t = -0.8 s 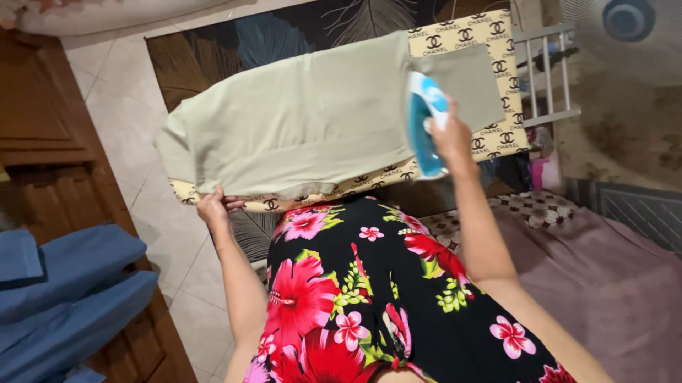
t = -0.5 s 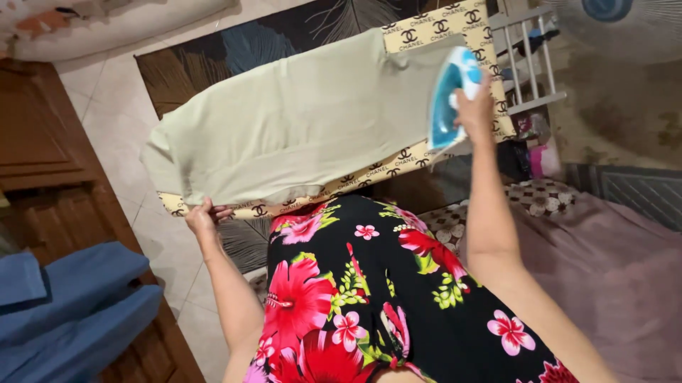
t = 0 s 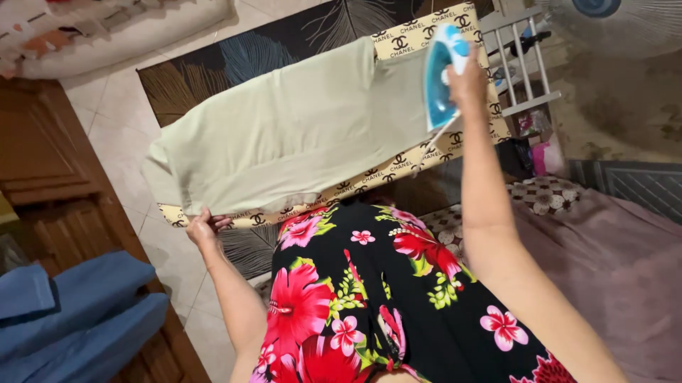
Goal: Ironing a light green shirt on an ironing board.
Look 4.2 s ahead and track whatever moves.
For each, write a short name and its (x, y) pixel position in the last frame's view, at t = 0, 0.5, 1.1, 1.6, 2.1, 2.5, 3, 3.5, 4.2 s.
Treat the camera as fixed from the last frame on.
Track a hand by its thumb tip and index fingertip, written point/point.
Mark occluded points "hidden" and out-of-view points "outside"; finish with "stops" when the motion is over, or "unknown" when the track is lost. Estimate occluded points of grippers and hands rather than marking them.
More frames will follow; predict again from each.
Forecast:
blue and white iron: (444, 77) (386, 136) (362, 154) (293, 180) (363, 152) (353, 125) (378, 130) (369, 107) (395, 150)
left hand: (203, 210)/(211, 212) (205, 207)/(208, 215) (205, 211)/(208, 216) (208, 205)/(213, 212) (210, 202)/(212, 209) (217, 200)/(219, 206) (208, 201)/(213, 210) (219, 205)/(220, 217) (216, 212)/(215, 219)
right hand: (452, 68)/(465, 39) (385, 135)/(399, 111) (364, 157)/(356, 129) (293, 192)/(264, 177) (370, 157)/(357, 131) (334, 129)/(351, 95) (371, 132)/(380, 102) (356, 105)/(381, 69) (401, 164)/(387, 132)

